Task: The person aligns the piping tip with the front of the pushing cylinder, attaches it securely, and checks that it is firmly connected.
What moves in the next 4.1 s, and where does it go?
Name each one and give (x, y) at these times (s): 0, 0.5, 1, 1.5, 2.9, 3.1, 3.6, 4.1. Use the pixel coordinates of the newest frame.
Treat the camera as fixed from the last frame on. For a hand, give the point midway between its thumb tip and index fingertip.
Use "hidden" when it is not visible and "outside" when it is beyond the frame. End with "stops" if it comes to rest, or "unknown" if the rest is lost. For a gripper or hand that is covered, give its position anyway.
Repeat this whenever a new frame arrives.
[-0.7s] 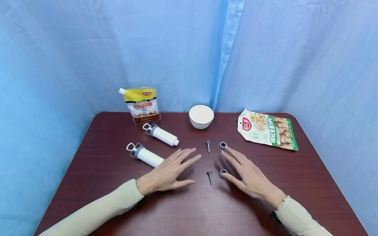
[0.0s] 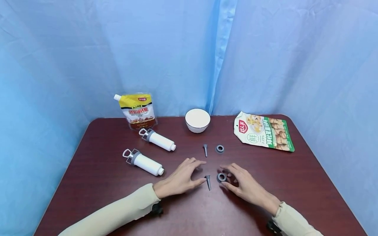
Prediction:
gray piping tip: (209, 182) (209, 182) (208, 186) (210, 185) (216, 175) (219, 177) stops
gray coupling ring: (221, 177) (221, 179) (222, 181) (222, 182) (215, 175) stops
left hand: (209, 170) (213, 178) (211, 181) (210, 183) (214, 175) (214, 176) (214, 176) (204, 170)
right hand: (223, 173) (222, 179) (222, 181) (224, 181) (218, 175) stops

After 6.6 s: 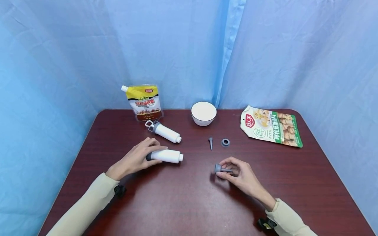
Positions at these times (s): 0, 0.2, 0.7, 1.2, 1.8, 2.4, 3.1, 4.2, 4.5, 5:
white piping cylinder: (162, 155) (167, 157) (179, 163) (188, 165) stops
left hand: (167, 155) (173, 157) (184, 162) (191, 164) (195, 165) stops
right hand: (221, 169) (221, 169) (219, 168) (216, 169) (217, 168) (216, 167) stops

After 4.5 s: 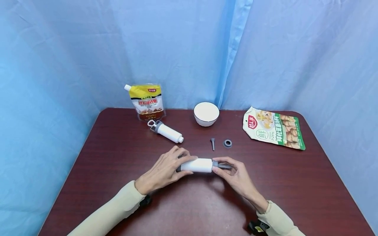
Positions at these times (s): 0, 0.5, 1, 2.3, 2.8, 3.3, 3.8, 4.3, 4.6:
white piping cylinder: (193, 165) (193, 166) (192, 166) (192, 166) (192, 166) (191, 165) (186, 168) (184, 172) (184, 172)
gray piping tip: (222, 167) (223, 167) (222, 166) (222, 167) (222, 167) (221, 165) (215, 168) (211, 171) (212, 172)
gray coupling ring: (215, 165) (215, 166) (214, 166) (215, 166) (215, 166) (213, 165) (208, 168) (204, 171) (204, 172)
left hand: (197, 165) (198, 166) (197, 165) (198, 165) (197, 166) (195, 165) (192, 168) (189, 172) (189, 172)
right hand: (216, 163) (217, 165) (216, 165) (217, 164) (217, 165) (214, 164) (210, 166) (207, 169) (207, 170)

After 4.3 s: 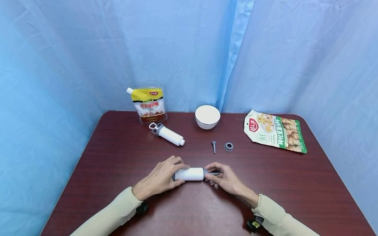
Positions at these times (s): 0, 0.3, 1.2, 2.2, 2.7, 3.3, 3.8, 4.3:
left hand: (191, 174) (191, 174) (203, 155) (220, 141) (218, 145) stops
right hand: (208, 172) (208, 173) (228, 157) (233, 145) (232, 147) (231, 149) (232, 148) (231, 152)

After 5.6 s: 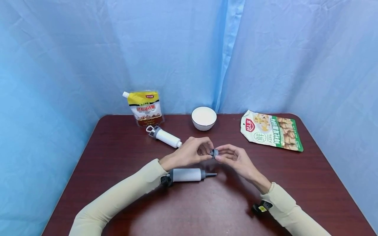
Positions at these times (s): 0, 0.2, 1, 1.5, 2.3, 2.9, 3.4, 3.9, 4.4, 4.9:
white piping cylinder: (165, 137) (165, 137) (165, 137) (165, 137) (165, 137) (165, 137) (165, 140) (165, 143) (169, 147) (178, 154)
left hand: (215, 153) (214, 154) (214, 156) (211, 153) (175, 139) (168, 136) (167, 140) (168, 144) (171, 148) (182, 155)

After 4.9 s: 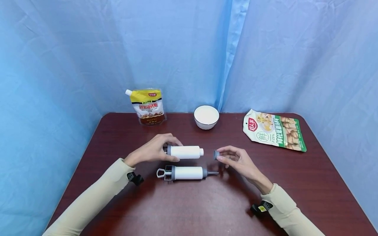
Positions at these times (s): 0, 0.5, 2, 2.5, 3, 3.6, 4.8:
white piping cylinder: (181, 152) (187, 157) (192, 161) stops
left hand: (184, 153) (189, 158) (195, 161) (195, 162) (197, 162) stops

